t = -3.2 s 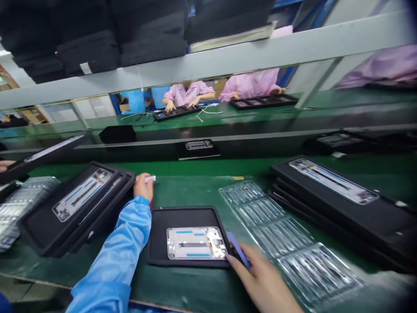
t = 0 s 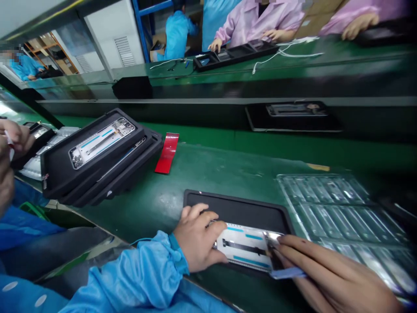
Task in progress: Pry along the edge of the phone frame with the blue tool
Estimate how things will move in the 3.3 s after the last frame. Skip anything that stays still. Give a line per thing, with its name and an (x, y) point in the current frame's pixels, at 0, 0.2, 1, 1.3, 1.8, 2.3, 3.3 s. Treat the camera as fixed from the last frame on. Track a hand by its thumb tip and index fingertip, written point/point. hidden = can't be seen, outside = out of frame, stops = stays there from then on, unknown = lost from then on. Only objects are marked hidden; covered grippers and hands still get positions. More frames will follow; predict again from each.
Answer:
blue pry tool: (287, 273) (274, 264) (233, 238) (234, 241) (232, 237) (232, 237) hidden
left hand: (231, 259)/(228, 226) (212, 252)/(218, 228) (211, 246)/(214, 227) stops

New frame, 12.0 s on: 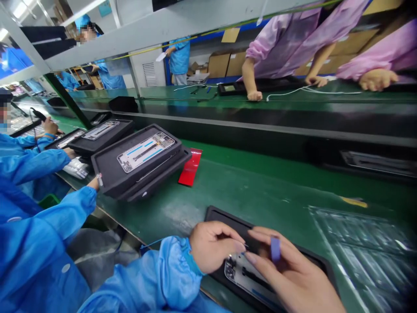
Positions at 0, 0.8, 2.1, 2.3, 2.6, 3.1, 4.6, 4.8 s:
blue pry tool: (276, 250) (315, 285) (281, 290) (282, 289) (285, 283) (276, 267) (366, 308) (360, 308)
left hand: (251, 246)/(248, 244) (258, 260)/(251, 237) (254, 290)/(254, 255) (254, 292)/(253, 255) (254, 291)/(253, 255) (252, 289)/(253, 254) (251, 289)/(252, 255) (249, 287)/(251, 256)
right hand: (253, 251)/(251, 239) (302, 273)/(295, 269) (304, 298)/(285, 277) (299, 293)/(284, 276) (294, 283)/(285, 273) (284, 268)/(289, 279) (335, 300)/(309, 282) (332, 296)/(312, 282)

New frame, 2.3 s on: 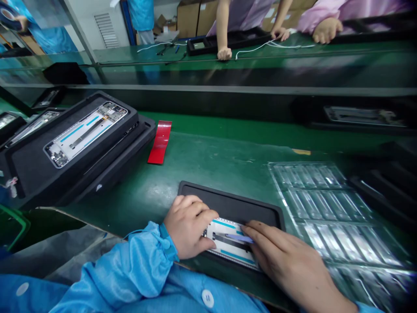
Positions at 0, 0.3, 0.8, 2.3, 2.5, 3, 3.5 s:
blue pry tool: (240, 238) (242, 232) (235, 221) (300, 238) (295, 240) stops
right hand: (252, 238)/(242, 227) (249, 231)/(242, 224) (241, 220)/(245, 228) (278, 237)/(260, 229) (276, 235)/(262, 228) (261, 233)/(253, 229) (263, 232)/(256, 229)

